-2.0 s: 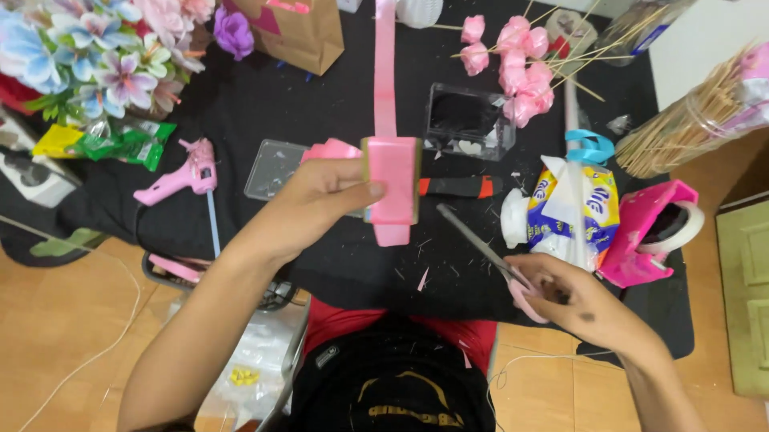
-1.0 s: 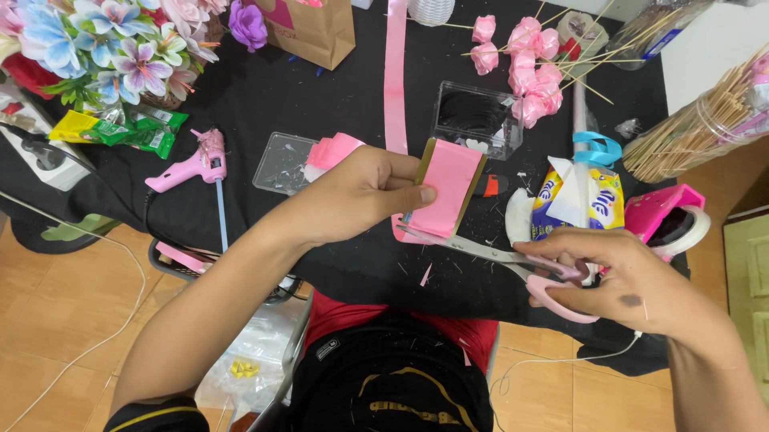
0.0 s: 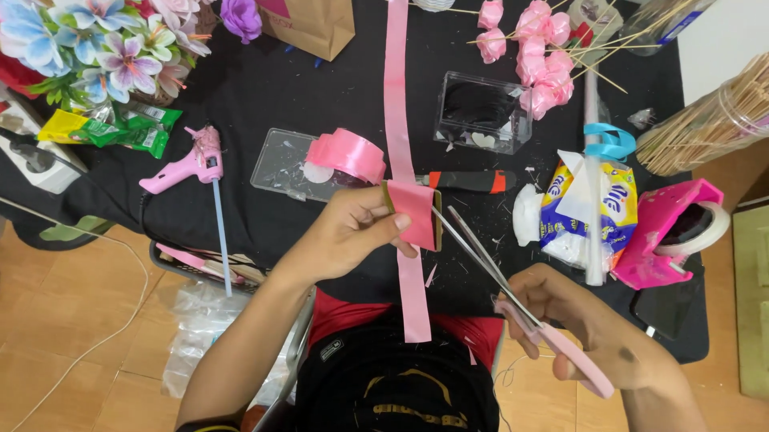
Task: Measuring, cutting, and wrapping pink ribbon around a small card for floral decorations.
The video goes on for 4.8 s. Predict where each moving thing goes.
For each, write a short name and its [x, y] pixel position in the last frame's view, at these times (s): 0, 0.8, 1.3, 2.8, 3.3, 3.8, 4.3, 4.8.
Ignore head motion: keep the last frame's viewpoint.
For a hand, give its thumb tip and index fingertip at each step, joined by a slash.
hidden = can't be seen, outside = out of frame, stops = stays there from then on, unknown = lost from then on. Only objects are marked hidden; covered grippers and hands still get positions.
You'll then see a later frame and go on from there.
pink-handled scissors: [517, 305] [515, 301] [481, 347] [487, 326] [504, 333] [502, 329] [494, 327] [490, 330]
yellow-green plastic card: [413, 216] [425, 206] [412, 226] [436, 255] [437, 244] [437, 255] [441, 261] [438, 268]
bundle of pink ribbon lengths: [413, 216] [425, 206] [405, 219] [437, 260] [439, 250] [438, 259] [443, 266] [440, 273]
left hand: [405, 221]/[421, 222] [415, 216]/[432, 218] [402, 230]/[435, 234] [426, 243]/[420, 256] [424, 238]/[419, 248] [419, 244]/[403, 256] [425, 247]/[407, 259] [428, 255]/[438, 268]
right hand: [561, 371]/[502, 312] [569, 371]/[487, 328] [495, 421]/[470, 342] [502, 363]/[467, 329] [538, 374]/[479, 335] [536, 367]/[478, 336] [524, 366]/[473, 331] [512, 368]/[470, 340]

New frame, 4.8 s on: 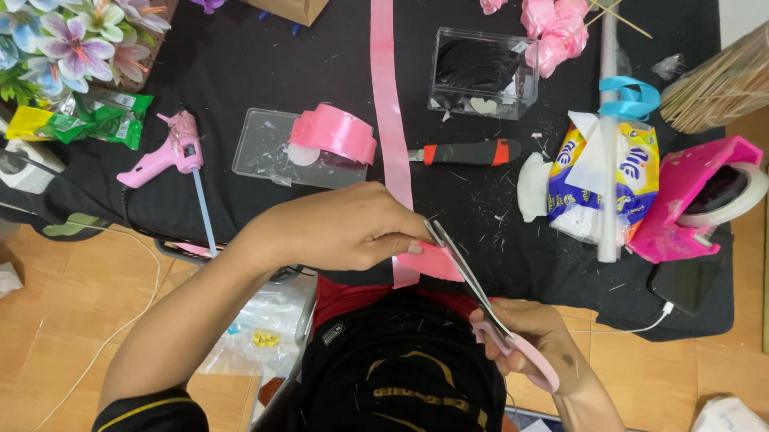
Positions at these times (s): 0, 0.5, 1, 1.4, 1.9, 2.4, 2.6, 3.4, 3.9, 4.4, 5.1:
pink-handled scissors: [491, 314] [482, 324] [552, 219] [565, 207] [536, 214] [513, 299] [503, 289] [524, 304] [509, 307] [506, 304] [490, 283]
yellow-green plastic card: [429, 256] [411, 258] [446, 199] [468, 202] [448, 179] [408, 170] [416, 174] [425, 218] [429, 221] [443, 244] [442, 244]
bundle of pink ribbon lengths: [431, 262] [408, 261] [450, 209] [475, 207] [470, 186] [407, 175] [417, 179] [436, 228] [443, 234] [454, 258] [448, 249]
left hand: [416, 243]/[430, 255] [387, 243]/[398, 259] [449, 208]/[467, 181] [457, 243]/[415, 151] [407, 178]/[426, 179] [388, 179]/[408, 159] [394, 183]/[414, 164] [407, 214]/[425, 217] [409, 210]/[440, 210] [428, 234]/[443, 249] [429, 234]/[418, 252]
right hand: [514, 357]/[471, 323] [501, 375]/[475, 325] [475, 234]/[513, 208] [495, 222]/[524, 202] [505, 239]/[489, 204] [541, 339]/[479, 298] [526, 330]/[472, 293] [552, 333]/[485, 310] [535, 352]/[471, 313] [538, 349]/[460, 315] [519, 333]/[458, 297]

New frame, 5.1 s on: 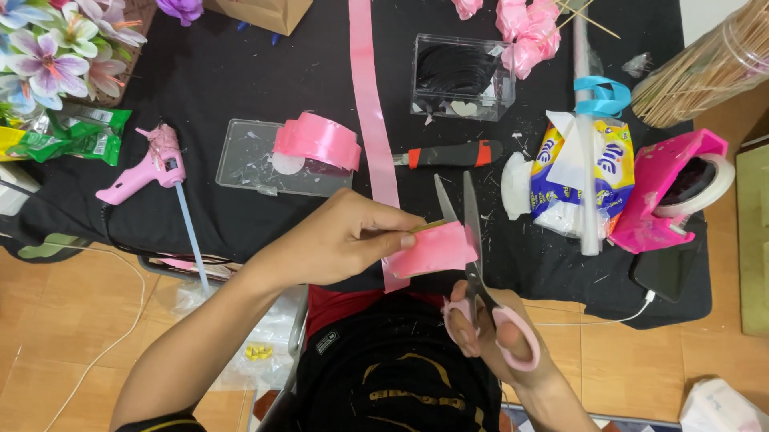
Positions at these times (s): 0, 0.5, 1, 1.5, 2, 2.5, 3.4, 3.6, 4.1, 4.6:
pink-handled scissors: [475, 281] [468, 276] [496, 233] [478, 191] stops
yellow-green plastic card: [429, 246] [425, 250] [410, 202] [406, 187] [319, 165] [198, 152] [285, 168] [228, 156] [208, 156] [213, 159]
bundle of pink ribbon lengths: [433, 250] [421, 247] [399, 196] [402, 183] [323, 140] [211, 114] [211, 114] [211, 114] [211, 114] hidden
bundle of pink ribbon lengths: hidden hidden hidden hidden hidden [165, 114] [288, 179] [301, 114] [270, 132] [283, 130]
left hand: [415, 236]/[405, 255] [411, 240]/[425, 245] [387, 202]/[410, 198] [405, 201]/[408, 181] [309, 171]/[311, 156] [186, 161]/[193, 148] [271, 173]/[280, 155] [217, 165]/[225, 146] [197, 163]/[204, 146] [201, 164]/[210, 148]
right hand: [508, 328]/[447, 297] [496, 326]/[445, 303] [492, 255]/[513, 242] [431, 207]/[444, 185] [379, 160]/[386, 156] [295, 127]/[294, 85] [274, 130]/[273, 140] [309, 80]/[306, 90] [297, 129]/[299, 126] [292, 163]/[284, 88]

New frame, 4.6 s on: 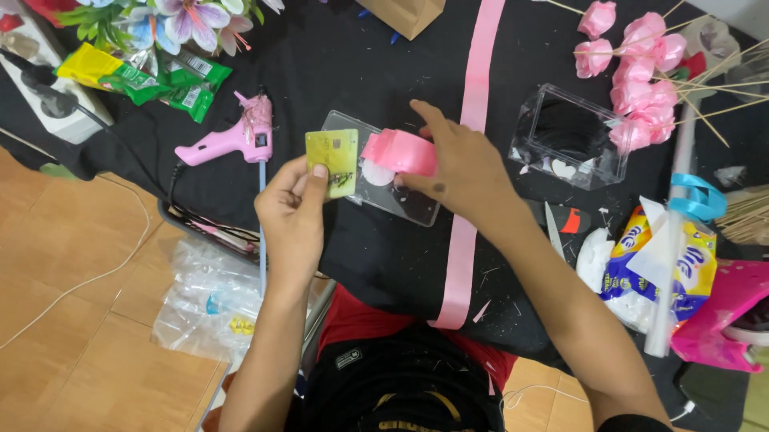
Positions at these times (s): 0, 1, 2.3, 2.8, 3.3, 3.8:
yellow-green plastic card: [332, 163] [452, 235] [519, 299] [537, 315] [536, 313] [541, 320]
long pink ribbon strip: [473, 114] [505, 281] [594, 232] [628, 255] [610, 264] [580, 263]
bundle of pink ribbon lengths: [406, 151] [438, 173] stops
left hand: [320, 166]/[331, 150] [451, 247]/[463, 214] [492, 319]/[524, 284] [540, 303]/[561, 313] [515, 348]/[527, 336] [494, 332]/[498, 332]
right hand: [397, 184]/[415, 106] [462, 333]/[461, 332] [533, 287]/[534, 283] [546, 288]/[537, 290] [565, 290]/[552, 294] [567, 295]/[557, 299]

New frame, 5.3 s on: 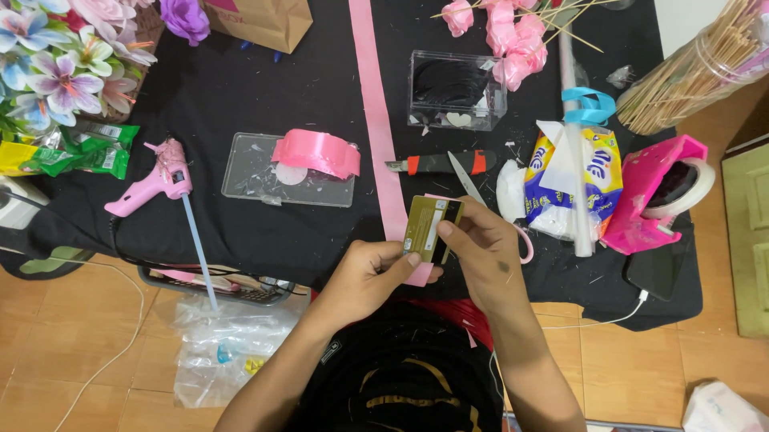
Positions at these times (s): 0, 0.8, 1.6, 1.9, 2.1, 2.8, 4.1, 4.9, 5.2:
yellow-green plastic card: [433, 229] [434, 234] [421, 233] [425, 220] [423, 214] [424, 219] [415, 228] [412, 223] [407, 223]
long pink ribbon strip: [379, 132] [376, 114] [360, 117] [363, 118] [363, 118] [362, 117] [359, 107] [361, 111] [368, 112]
left hand: [415, 258]/[411, 283] [421, 260]/[416, 286] [414, 263]/[428, 248] [414, 254]/[419, 243] [413, 249]/[418, 239] [418, 248]/[419, 233] [414, 252]/[414, 219] [403, 257]/[390, 197] [404, 265]/[387, 198]
right hand: [435, 222]/[432, 214] [444, 222]/[426, 207] [436, 236]/[417, 239] [426, 241]/[411, 246] [443, 245]/[411, 246] [416, 231]/[418, 221] [422, 224]/[419, 223] [431, 223]/[424, 218] [427, 216]/[417, 217]

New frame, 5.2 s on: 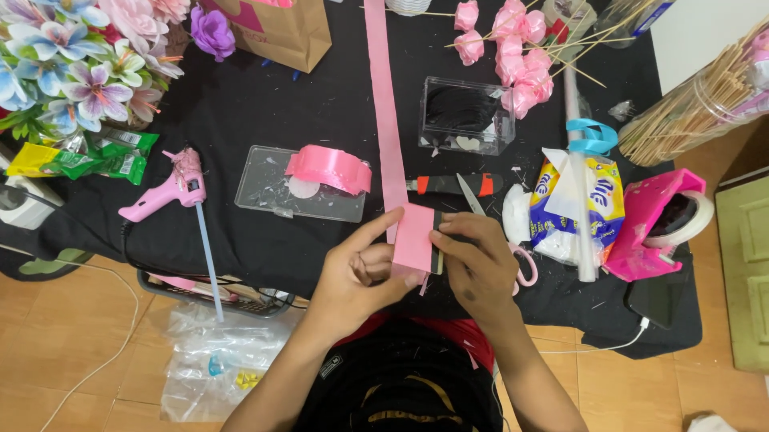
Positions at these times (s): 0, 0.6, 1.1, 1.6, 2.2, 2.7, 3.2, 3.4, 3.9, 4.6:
long pink ribbon strip: [388, 132] [381, 139] [385, 136] [381, 135] [383, 129] [383, 130] [382, 129] [361, 136] [349, 141] [362, 139]
left hand: [416, 281]/[401, 215] [413, 263]/[401, 222] [413, 261]/[394, 202] [407, 263]/[390, 209] [414, 268]/[393, 201] [416, 272]/[385, 195] [401, 261]/[389, 208] [410, 254]/[406, 213] [422, 259]/[422, 225] [422, 263]/[425, 232]
right hand: [440, 234]/[431, 234] [441, 241]/[437, 233] [459, 236]/[453, 194] [442, 238]/[430, 239] [434, 243]/[427, 246] [458, 240]/[470, 196] [433, 247]/[426, 246] [444, 244]/[447, 221] [437, 238]/[431, 239] [439, 235]/[435, 235]

